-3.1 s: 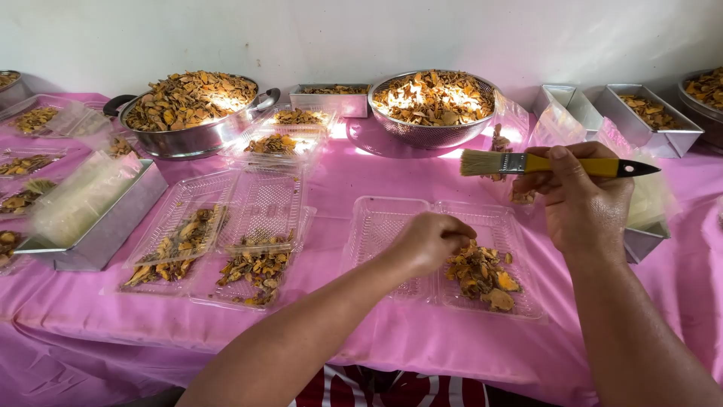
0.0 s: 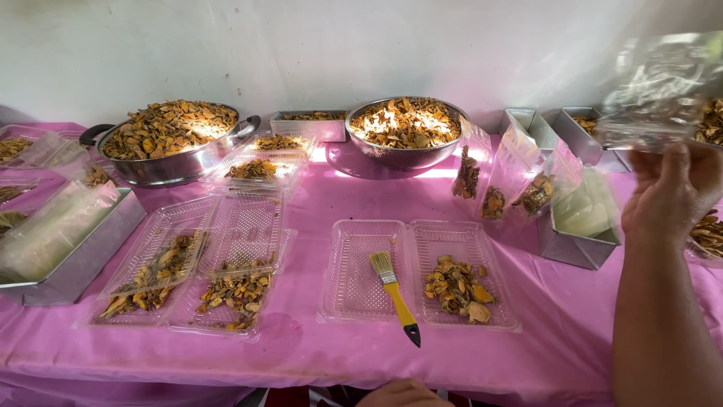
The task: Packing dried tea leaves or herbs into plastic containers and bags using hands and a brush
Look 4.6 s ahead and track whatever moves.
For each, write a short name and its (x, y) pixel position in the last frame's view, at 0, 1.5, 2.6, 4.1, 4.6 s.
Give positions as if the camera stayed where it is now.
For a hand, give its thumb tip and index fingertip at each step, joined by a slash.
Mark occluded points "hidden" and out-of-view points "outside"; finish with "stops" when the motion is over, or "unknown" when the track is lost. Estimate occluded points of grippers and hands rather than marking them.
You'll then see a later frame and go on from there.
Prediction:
small clear zip bag: (655, 93) (440, 286) (425, 273) (436, 234) (432, 234)
left hand: outside/(446, 398) (443, 315)/(422, 258) (427, 306)/(410, 225) (441, 257)/(430, 203) (451, 252)/(428, 195)
right hand: (668, 146)/(672, 150) (453, 293)/(432, 267) (459, 271)/(441, 242) (450, 225)/(457, 214) (452, 221)/(449, 207)

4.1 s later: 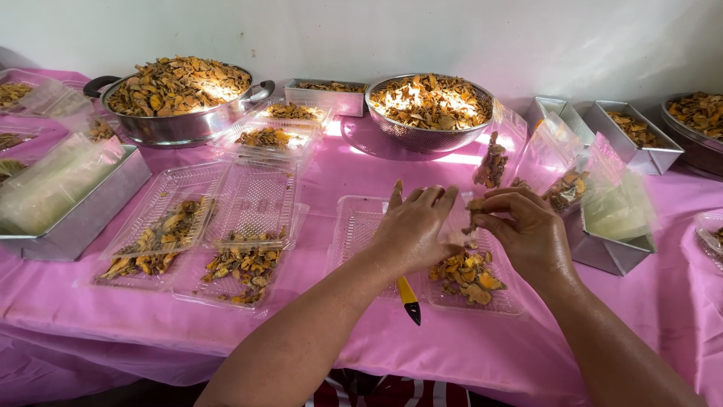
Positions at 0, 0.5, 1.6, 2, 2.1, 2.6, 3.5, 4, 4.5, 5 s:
small clear zip bag: (458, 224) (455, 224) (437, 213) (447, 223) (449, 222) (449, 227) (449, 222) (452, 219) stops
left hand: (460, 248)/(454, 191) (474, 245)/(454, 182) (446, 238)/(446, 178) (449, 250)/(449, 194) (450, 250)/(449, 195) (449, 250)/(453, 198) (457, 244)/(450, 189) (464, 249)/(452, 184) (460, 243)/(452, 187) (465, 241)/(451, 178)
right hand: (474, 216)/(483, 205) (479, 212)/(478, 197) (476, 241)/(469, 230) (468, 225)/(470, 210) (471, 223)/(476, 202) (470, 227)/(471, 213) (468, 231)/(467, 205) (498, 209)/(510, 202) (477, 213)/(482, 214) (470, 223)/(473, 210)

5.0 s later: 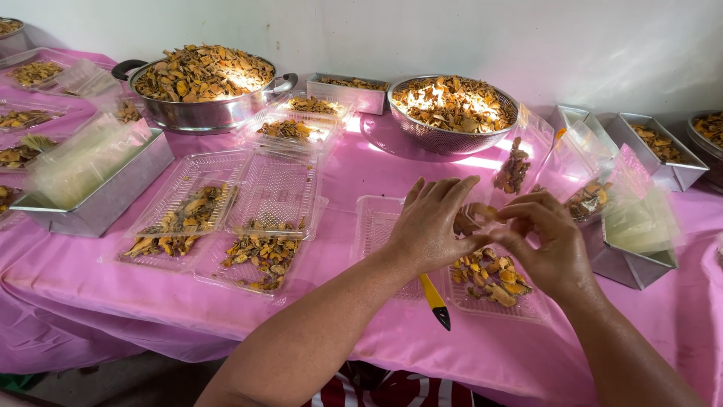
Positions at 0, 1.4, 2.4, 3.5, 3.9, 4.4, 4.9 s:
small clear zip bag: (474, 217) (467, 206) (463, 208) (449, 176) (458, 195) stops
small pile of dried yellow herb slices: (490, 277) (490, 277) (490, 277) (490, 277) (477, 274) (471, 271) (471, 271)
left hand: (486, 241)/(476, 178) (471, 229)/(458, 155) (450, 235)/(462, 169) (471, 185)/(428, 126) (477, 217)/(445, 126) (471, 212)/(439, 127) (478, 213)/(442, 126)
right hand: (493, 224)/(496, 211) (511, 187)/(503, 177) (490, 201)/(488, 185) (512, 276)/(483, 238) (498, 281)/(469, 262) (476, 281)/(453, 251) (477, 287)/(458, 255)

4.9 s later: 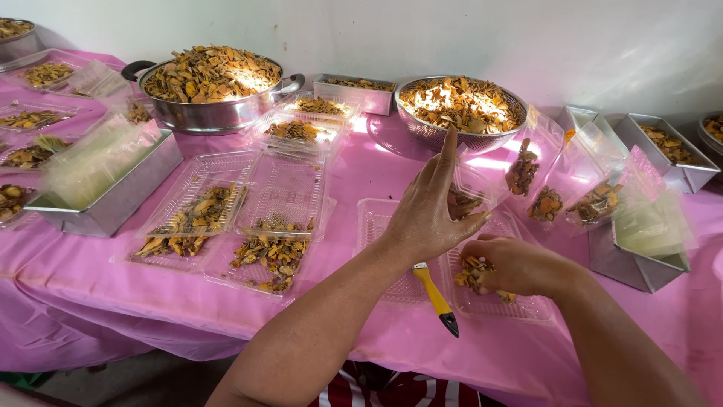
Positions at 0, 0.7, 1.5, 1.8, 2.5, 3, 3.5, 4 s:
small clear zip bag: (468, 198) (475, 211) (478, 209) (480, 212) (468, 191) (471, 195) (479, 205) (481, 204)
small pile of dried yellow herb slices: (479, 275) (495, 281) (495, 281) (495, 281) (485, 275) (487, 274) (490, 279) (479, 207)
left hand: (487, 217)/(451, 129) (484, 237)/(464, 160) (483, 236)/(469, 159) (489, 240)/(474, 156) (486, 211)/(450, 127) (484, 217)/(459, 135) (489, 236)/(472, 149) (493, 240)/(464, 147)
right hand: (484, 290)/(465, 258) (511, 191)/(518, 170) (511, 188)/(494, 183) (499, 198)/(495, 182) (517, 281)/(492, 271) (503, 268)/(500, 264) (507, 194)/(520, 185) (545, 183)/(532, 169)

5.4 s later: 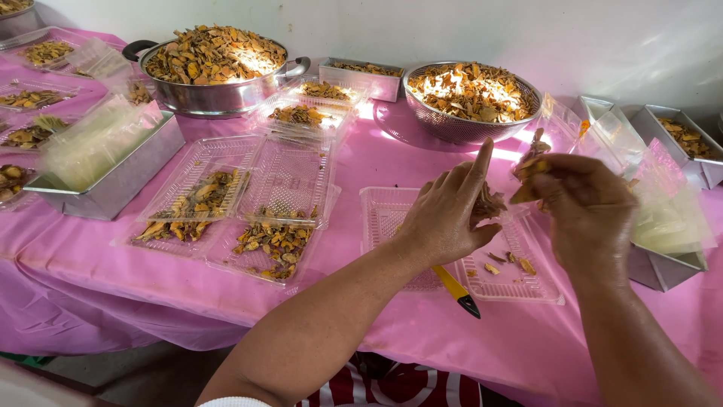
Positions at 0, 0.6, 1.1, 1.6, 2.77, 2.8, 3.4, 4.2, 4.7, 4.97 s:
left hand: (499, 233)/(486, 141) (498, 232)/(484, 142) (499, 230)/(482, 139) (500, 224)/(477, 134) (498, 222)/(476, 132) (498, 222)/(476, 132) (495, 218)/(478, 131) (495, 218)/(480, 131) (494, 224)/(486, 133) (499, 233)/(487, 139)
right hand: (534, 181)/(543, 165) (511, 189)/(512, 167) (528, 185)/(514, 170) (529, 255)/(517, 245) (513, 262)/(497, 252) (514, 268)/(496, 250) (479, 280)/(470, 256) (488, 277)/(477, 259) (502, 235)/(507, 230) (537, 183)/(544, 172)

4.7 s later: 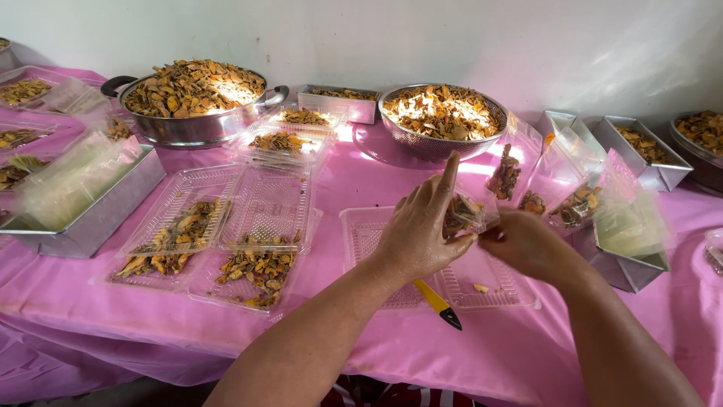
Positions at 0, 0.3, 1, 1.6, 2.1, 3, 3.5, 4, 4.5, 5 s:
small clear zip bag: (467, 215) (466, 216) (465, 216) (463, 211) (464, 216) (482, 198) (456, 226) (466, 225) (464, 216) (481, 235)
small pile of dried yellow herb slices: (462, 217) (462, 219) (461, 219) (459, 213) (460, 219) (477, 202) (450, 230) (460, 230) (458, 223) (480, 241)
left hand: (470, 238)/(455, 153) (476, 247)/(456, 159) (476, 244)/(448, 157) (469, 236)/(452, 151) (468, 244)/(453, 159) (462, 209)/(437, 148) (450, 201)/(460, 196) (457, 202)/(465, 194) (448, 196)/(457, 189) (467, 206)/(467, 197)
right hand: (481, 248)/(486, 242) (506, 197)/(511, 187) (510, 193)/(509, 188) (487, 283)/(484, 284) (487, 208)/(478, 205) (524, 201)/(524, 197) (483, 233)/(467, 222) (500, 230)/(495, 236) (501, 214)/(505, 214) (500, 200)/(505, 203)

